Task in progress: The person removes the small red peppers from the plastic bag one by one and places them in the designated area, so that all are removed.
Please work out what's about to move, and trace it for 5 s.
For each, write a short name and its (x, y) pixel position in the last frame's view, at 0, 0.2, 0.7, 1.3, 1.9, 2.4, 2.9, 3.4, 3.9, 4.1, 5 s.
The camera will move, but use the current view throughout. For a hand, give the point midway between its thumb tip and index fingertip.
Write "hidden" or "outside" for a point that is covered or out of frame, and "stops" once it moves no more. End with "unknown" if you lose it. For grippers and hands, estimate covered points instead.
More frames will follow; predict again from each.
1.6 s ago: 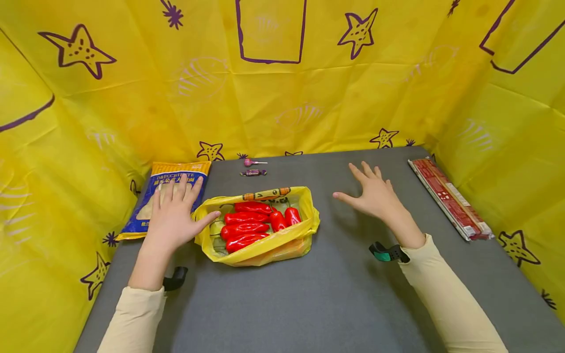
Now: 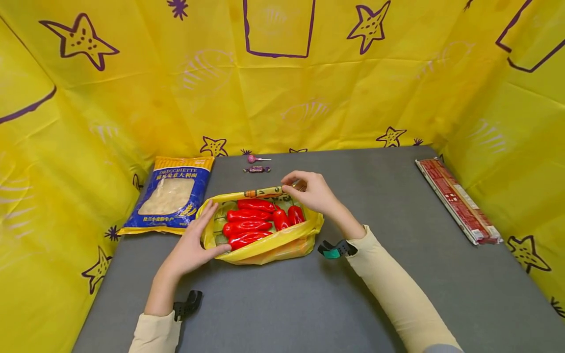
small red pepper: (255, 205) (255, 205) (255, 205) (255, 205) (249, 204) (248, 204) (249, 205) (248, 203) (250, 196) (252, 192) (268, 184)
right hand: (279, 187) (267, 188) (241, 194) (235, 203) (236, 204) (234, 206) (235, 208) (234, 205) (233, 200) (234, 194) (252, 167)

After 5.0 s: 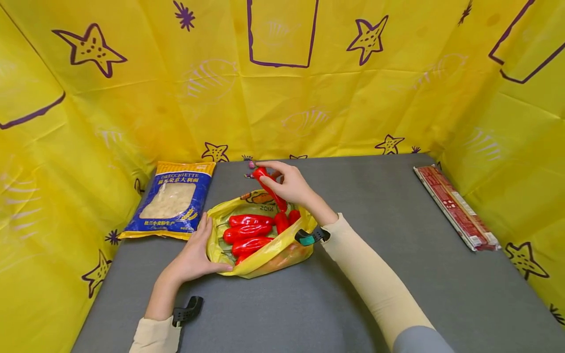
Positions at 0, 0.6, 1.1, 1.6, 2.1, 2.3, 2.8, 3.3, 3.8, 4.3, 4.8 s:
small red pepper: (270, 188) (311, 179) (328, 185) (329, 183) (326, 184) stops
right hand: (254, 172) (301, 159) (322, 167) (323, 167) (321, 168) (322, 170) (319, 166) (324, 165) (330, 163) (315, 155) (287, 152)

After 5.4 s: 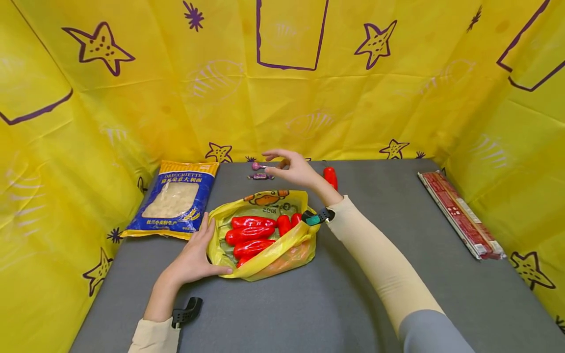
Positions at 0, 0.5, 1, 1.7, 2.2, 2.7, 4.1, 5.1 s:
right hand: (260, 162) (244, 173) (225, 209) (228, 224) (232, 224) (235, 223) (231, 220) (240, 212)

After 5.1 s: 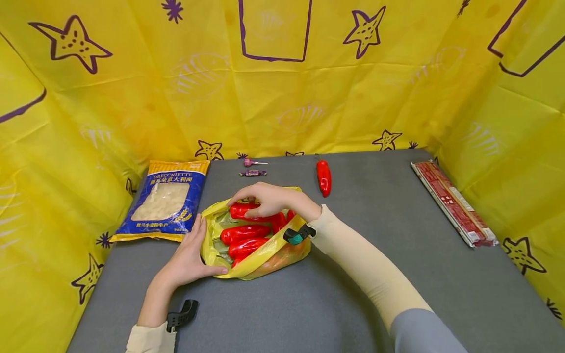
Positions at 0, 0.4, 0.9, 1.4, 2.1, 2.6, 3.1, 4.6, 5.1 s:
small red pepper: (252, 213) (260, 208) (281, 198) (301, 185) (340, 179) stops
right hand: (233, 212) (242, 206) (265, 189) (290, 171) (336, 163) (340, 162) stops

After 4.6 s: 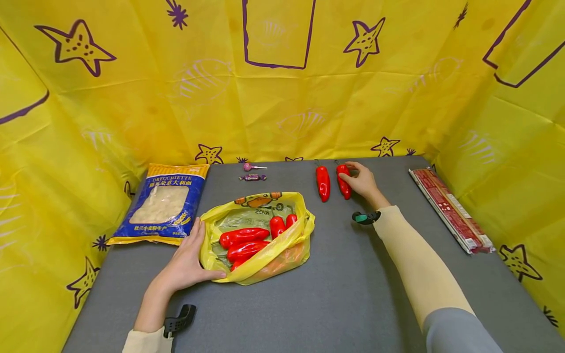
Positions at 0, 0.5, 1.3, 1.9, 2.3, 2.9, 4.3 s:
right hand: (342, 168) (341, 167) (331, 157) (274, 171) (236, 202) (212, 232) (220, 240)

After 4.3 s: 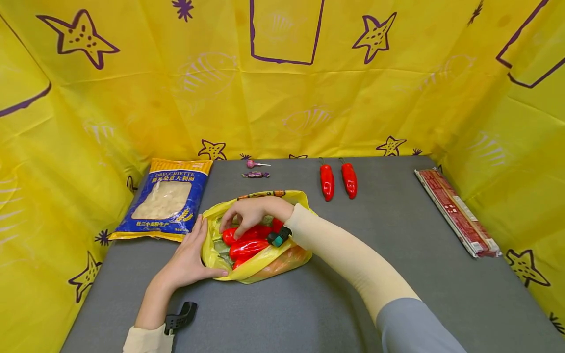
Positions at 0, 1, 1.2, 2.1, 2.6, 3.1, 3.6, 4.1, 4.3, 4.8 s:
small red pepper: (246, 234) (247, 232) (247, 232) (260, 224) (267, 222) (273, 218) (289, 204) (312, 194) (324, 196) (356, 193)
right hand: (223, 238) (222, 236) (222, 236) (235, 224) (244, 220) (255, 213) (274, 193) (302, 178) (315, 179) (352, 176)

